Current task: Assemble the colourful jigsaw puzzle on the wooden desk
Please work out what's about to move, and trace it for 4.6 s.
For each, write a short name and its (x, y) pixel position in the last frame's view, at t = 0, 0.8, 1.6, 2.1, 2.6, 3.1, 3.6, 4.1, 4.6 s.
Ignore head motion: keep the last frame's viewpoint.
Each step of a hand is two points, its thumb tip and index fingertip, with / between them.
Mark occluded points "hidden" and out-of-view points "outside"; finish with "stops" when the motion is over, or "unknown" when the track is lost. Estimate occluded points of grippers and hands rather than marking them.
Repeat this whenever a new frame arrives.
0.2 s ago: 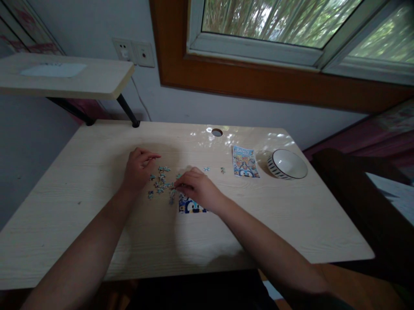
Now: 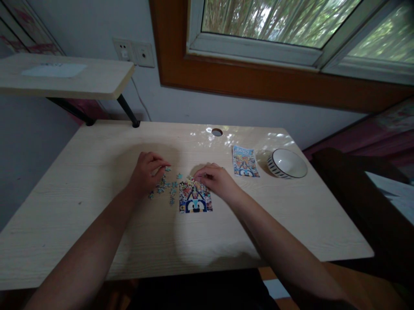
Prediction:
left hand: (165, 166)/(170, 166) (180, 188)/(189, 184) (183, 188)/(192, 182) (183, 188)/(192, 183) (184, 189)/(191, 183) (181, 185)/(188, 180) (177, 182)/(184, 177) stops
right hand: (196, 178)/(194, 179) (196, 178)/(193, 178) (199, 175)/(196, 175) (198, 176)/(195, 175) (197, 179)/(194, 175) (199, 177)/(194, 175) (207, 171)/(199, 169) (211, 168)/(203, 162) (215, 168)/(207, 158)

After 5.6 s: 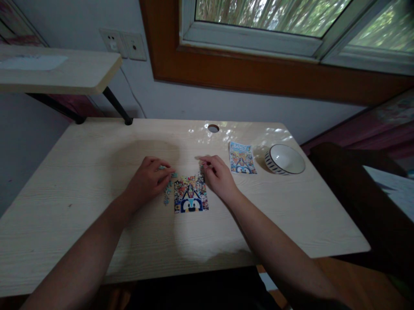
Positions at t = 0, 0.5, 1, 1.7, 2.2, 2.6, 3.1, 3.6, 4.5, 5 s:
left hand: (169, 176)/(175, 172) (162, 168)/(167, 166) (163, 169)/(167, 167) (161, 167)/(166, 165) (143, 157)/(148, 156) (144, 158)/(149, 157) (147, 160)/(152, 159) (148, 160)/(152, 158) (148, 165)/(150, 164) (149, 176)/(149, 176)

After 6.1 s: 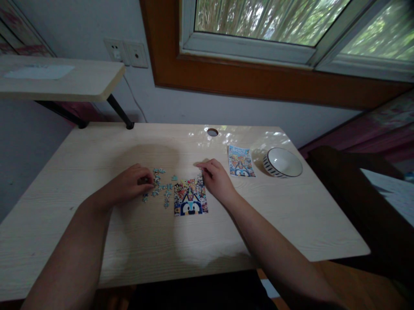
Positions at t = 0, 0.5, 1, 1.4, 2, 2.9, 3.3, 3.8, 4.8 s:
small blue and white jigsaw piece: (154, 183) (162, 177) (171, 177) (177, 179) (178, 181) (178, 181) (178, 180) stops
left hand: (154, 185)/(152, 185) (161, 177)/(162, 176) (170, 177)/(168, 177) (175, 178)/(172, 180) (176, 180)/(173, 181) (177, 179)/(175, 181) (177, 179)/(175, 180) (177, 180)/(176, 181) (177, 182)/(178, 177)
right hand: (205, 171)/(195, 165) (203, 172)/(194, 167) (192, 177)/(188, 174) (183, 186)/(181, 178) (181, 187)/(179, 181) (181, 187)/(178, 180) (182, 185)/(180, 179) (182, 186)/(180, 180) (184, 182)/(182, 177)

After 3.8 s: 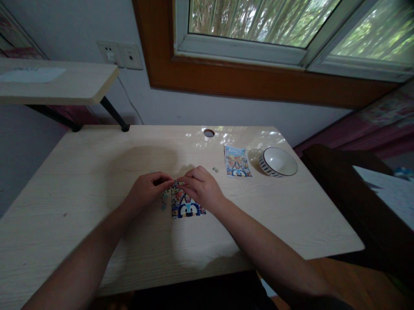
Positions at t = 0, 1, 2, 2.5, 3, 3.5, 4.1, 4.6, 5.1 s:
small blue and white jigsaw piece: (176, 183) (177, 180) (182, 175) (180, 173) stops
left hand: (174, 182)/(173, 183) (174, 184)/(175, 179) (171, 184)/(175, 181) (157, 174)/(164, 169) (145, 167)/(152, 166) (143, 166)/(149, 165) (139, 169)/(144, 167) (140, 171)/(140, 170) (144, 188)/(142, 187)
right hand: (179, 188)/(177, 182) (181, 184)/(179, 179) (186, 177)/(183, 169) (186, 180)/(181, 175) (183, 182)/(179, 176) (180, 186)/(177, 173) (181, 184)/(177, 174) (182, 183)/(177, 173) (199, 168)/(192, 164)

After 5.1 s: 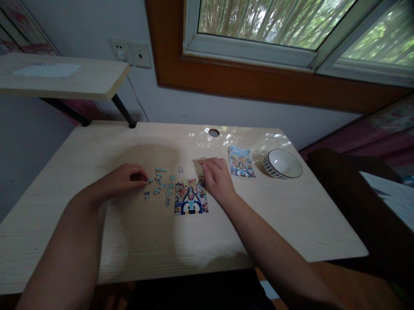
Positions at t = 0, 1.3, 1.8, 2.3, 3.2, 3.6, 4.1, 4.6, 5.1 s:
small pale patterned jigsaw piece: (220, 169) (220, 169) (220, 169) (220, 169) (220, 169) (220, 169) (220, 169) (219, 169) (208, 173)
left hand: (148, 183)/(147, 183) (148, 188)/(144, 185) (147, 188)/(143, 186) (148, 187)/(143, 185) (146, 192)/(143, 186) (147, 195)/(143, 186) (150, 197)/(143, 186) (151, 184)/(141, 185) (151, 175)/(140, 180)
right hand: (204, 166)/(197, 162) (212, 163)/(205, 160) (205, 169)/(196, 166) (204, 168)/(196, 165) (206, 166)/(199, 163) (223, 157)/(212, 154) (241, 152)/(232, 149) (223, 170)/(220, 168) (210, 174)/(210, 175)

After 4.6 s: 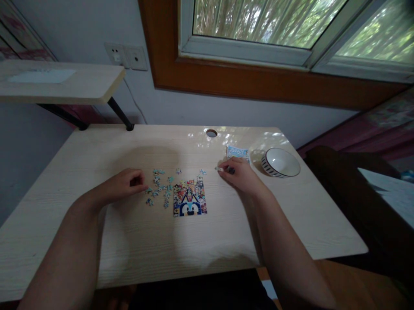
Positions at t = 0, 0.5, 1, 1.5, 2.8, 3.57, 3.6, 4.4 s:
small pale patterned jigsaw piece: (217, 170) (206, 173) (204, 171) (203, 172) (206, 172) (202, 173) (200, 174) (182, 182)
left hand: (149, 187)/(140, 187) (149, 177)/(139, 183) (159, 179)/(161, 177) (163, 183)/(169, 183) (167, 191)/(177, 188) (170, 193)/(181, 189) (170, 193)/(181, 189) (169, 192)/(177, 190)
right hand: (221, 171)/(218, 169) (208, 175)/(208, 176) (209, 173)/(202, 168) (211, 173)/(201, 170) (210, 172)/(206, 172) (202, 173)/(202, 172) (200, 174)/(200, 173) (185, 182)/(183, 182)

